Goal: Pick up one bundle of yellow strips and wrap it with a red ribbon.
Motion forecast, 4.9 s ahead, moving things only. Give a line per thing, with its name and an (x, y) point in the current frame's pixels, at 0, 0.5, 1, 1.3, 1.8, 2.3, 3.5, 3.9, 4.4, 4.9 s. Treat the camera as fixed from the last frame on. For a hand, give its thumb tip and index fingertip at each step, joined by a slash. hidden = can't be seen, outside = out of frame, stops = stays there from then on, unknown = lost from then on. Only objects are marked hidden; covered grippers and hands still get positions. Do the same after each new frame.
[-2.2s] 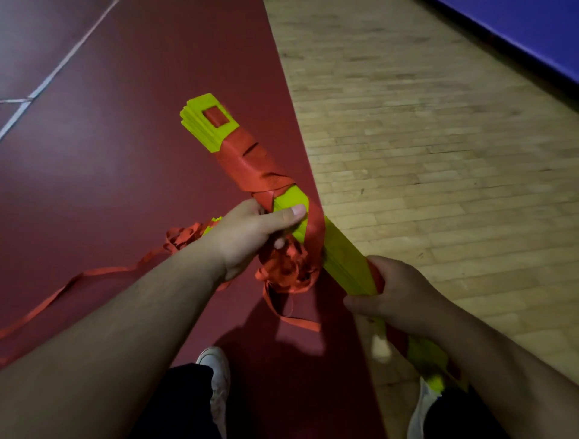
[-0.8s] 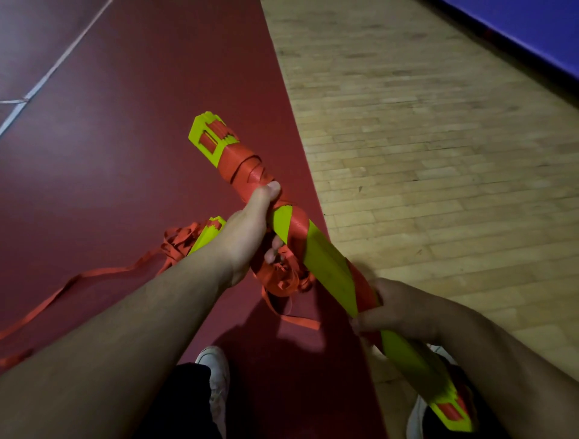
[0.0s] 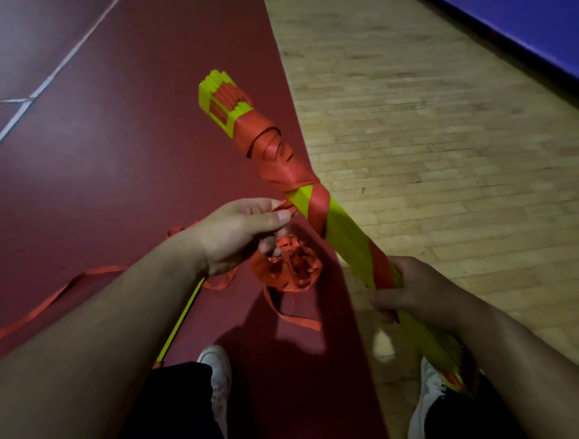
bundle of yellow strips: (337, 228) (337, 225) (318, 227) (316, 239) (328, 252) (326, 242) (314, 238) (309, 238) (298, 235) (307, 235)
red ribbon: (291, 195) (290, 195) (277, 201) (275, 199) (281, 198) (284, 201) (278, 202) (276, 212) (258, 203) (262, 189)
left hand: (294, 216)/(286, 227) (285, 216)/(282, 230) (292, 184)/(288, 232) (289, 190)/(278, 219) (288, 182)/(283, 230) (304, 232)/(286, 234) (312, 199)/(281, 241) (304, 211)/(292, 259) (286, 196)/(284, 235) (291, 180)/(295, 235)
right hand: (365, 300)/(367, 287) (366, 296)/(371, 291) (350, 283)/(366, 260) (342, 309)/(348, 279) (353, 321)/(343, 310) (347, 302)/(352, 299) (328, 294)/(345, 279) (337, 282)/(358, 264) (326, 295)/(336, 264) (345, 317)/(336, 301)

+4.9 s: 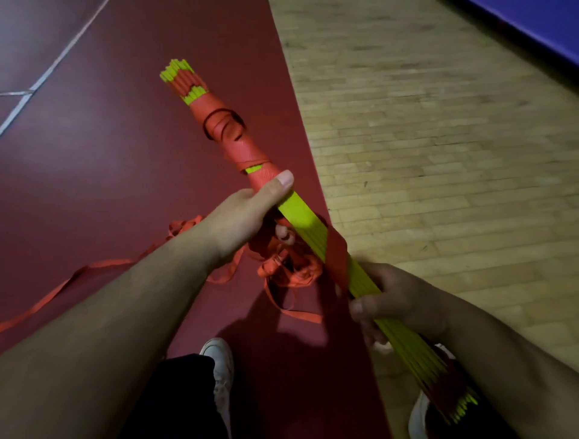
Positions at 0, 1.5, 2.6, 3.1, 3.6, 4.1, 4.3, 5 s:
bundle of yellow strips: (309, 228) (311, 205) (309, 228) (302, 223) (311, 224) (336, 216) (328, 219) (300, 237)
red ribbon: (264, 181) (279, 185) (278, 200) (276, 200) (287, 202) (307, 195) (301, 197) (273, 207)
left hand: (294, 171)/(297, 228) (275, 234)/(288, 222) (312, 201)/(296, 242) (310, 201)/(308, 235) (313, 225)/(300, 255) (284, 240)/(304, 240) (311, 220)/(299, 239) (301, 195)/(286, 234)
right hand: (349, 311)/(338, 294) (341, 278)/(357, 265) (335, 278)/(358, 253) (339, 287)/(342, 251) (351, 307)/(345, 285) (353, 283)/(357, 269) (351, 280)/(363, 267) (328, 300)/(332, 256)

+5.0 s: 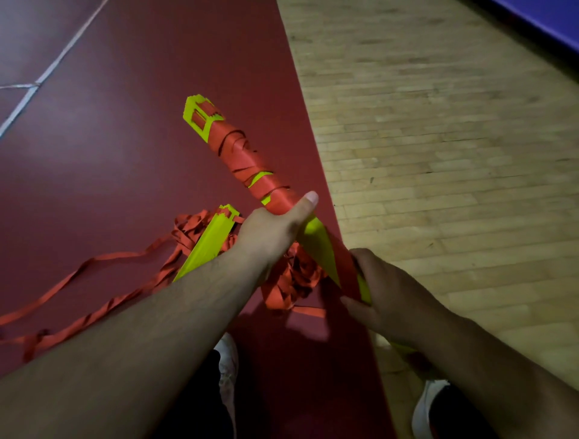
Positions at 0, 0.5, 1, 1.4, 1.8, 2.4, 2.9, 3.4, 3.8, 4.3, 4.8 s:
bundle of yellow strips: (309, 232) (307, 210) (324, 199) (319, 198) (306, 203) (298, 216) (305, 213) (314, 224) (302, 209) (327, 189) (316, 181)
red ribbon: (282, 201) (283, 183) (301, 181) (299, 182) (287, 191) (269, 200) (284, 195) (284, 193) (285, 193) (309, 184) (301, 183)
left hand: (312, 189)/(295, 228) (315, 183)/(305, 202) (331, 214)/(327, 218) (326, 212)/(313, 231) (320, 179)/(303, 222) (301, 179)/(302, 223) (315, 197)/(303, 236) (310, 202)/(299, 241) (318, 194)/(290, 232) (303, 214)/(296, 221) (273, 222)/(291, 217)
right hand: (336, 295)/(341, 251) (345, 320)/(336, 292) (364, 298)/(353, 279) (347, 287)/(352, 269) (348, 277)/(364, 259) (341, 274)/(355, 242) (349, 293)/(353, 260) (353, 304)/(337, 290) (347, 299)/(342, 278) (380, 297)/(357, 281) (368, 294)/(348, 275)

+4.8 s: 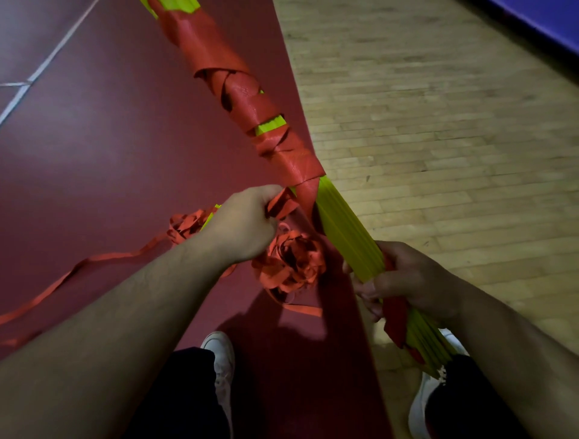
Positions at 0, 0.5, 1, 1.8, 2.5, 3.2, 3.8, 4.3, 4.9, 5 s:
bundle of yellow strips: (309, 179) (330, 168) (355, 149) (330, 171) (336, 157) (349, 143) (349, 136) outside hidden hidden
red ribbon: (294, 181) (311, 182) (334, 173) (316, 184) (318, 169) (323, 156) (321, 140) outside hidden hidden
left hand: (267, 221)/(285, 216) (292, 245)/(307, 228) (305, 225)/(306, 213) (311, 220)/(296, 245) (295, 205)/(280, 208) (306, 193)/(289, 200) (259, 143)/(283, 151) (321, 183)/(311, 180) outside unknown
right hand: (362, 292)/(342, 274) (371, 284)/(355, 264) (386, 269)/(370, 248) (376, 280)/(362, 257) (382, 264)/(374, 245) (383, 258)/(375, 240) (372, 242)/(376, 228) (498, 91)/(494, 84) unknown

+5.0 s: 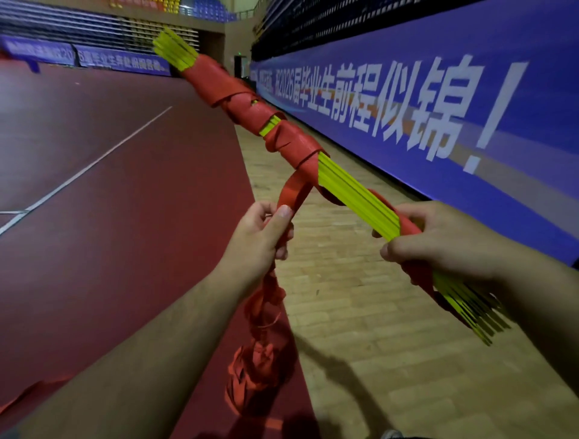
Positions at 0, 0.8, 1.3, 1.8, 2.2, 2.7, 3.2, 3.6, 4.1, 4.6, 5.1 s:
bundle of yellow strips: (321, 172) (361, 130) (365, 131) (373, 142) (382, 127) (386, 110) (364, 180) (364, 187) (363, 169) (339, 196) (320, 253)
red ribbon: (300, 181) (337, 149) (339, 158) (366, 175) (348, 165) (361, 156) (314, 174) (336, 195) (339, 193) (328, 208) (304, 261)
left hand: (284, 204)/(285, 218) (287, 226)/(280, 244) (269, 272)/(256, 304) (321, 230)/(312, 208) (318, 261)/(328, 267) (301, 246)/(309, 250) (259, 161)/(270, 151) (263, 272)/(274, 277) (251, 360)/(247, 331) (329, 237)/(340, 244) (304, 274)/(318, 283)
right hand: (374, 254)/(376, 238) (415, 224)/(419, 208) (420, 228)/(422, 206) (417, 247)/(413, 224) (420, 232)/(417, 207) (424, 198)/(430, 192) (401, 243)/(411, 236) (397, 258)/(399, 251) (396, 242)/(400, 236) (398, 269)/(386, 255) (363, 307)/(366, 284)

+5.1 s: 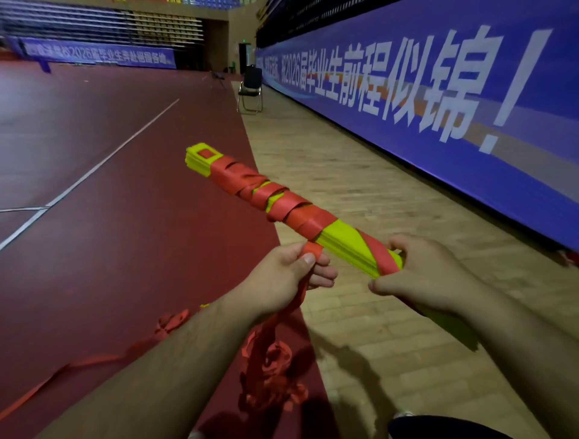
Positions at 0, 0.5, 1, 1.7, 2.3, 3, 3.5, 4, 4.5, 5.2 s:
bundle of yellow strips: (326, 234) (289, 288) (277, 296) (298, 282) (271, 287) (282, 284) (259, 298) (271, 283) (277, 267) (264, 290)
red ribbon: (309, 243) (273, 283) (273, 295) (292, 279) (270, 287) (278, 282) (256, 298) (271, 285) (282, 278) (265, 292)
left hand: (310, 255)/(324, 264) (296, 271)/(291, 308) (293, 288)/(291, 312) (305, 299)/(296, 310) (289, 288)/(285, 310) (296, 295)/(282, 311) (283, 292)/(282, 313) (291, 288)/(288, 309) (277, 307)/(286, 308) (292, 288)/(290, 324)
right hand: (370, 286)/(373, 263) (315, 323)/(323, 301) (307, 332)/(312, 308) (308, 332)/(317, 326) (296, 332)/(300, 310) (306, 336)/(316, 328) (292, 334)/(300, 311) (301, 346)/(306, 331) (311, 334)/(317, 320) (304, 327)/(311, 305)

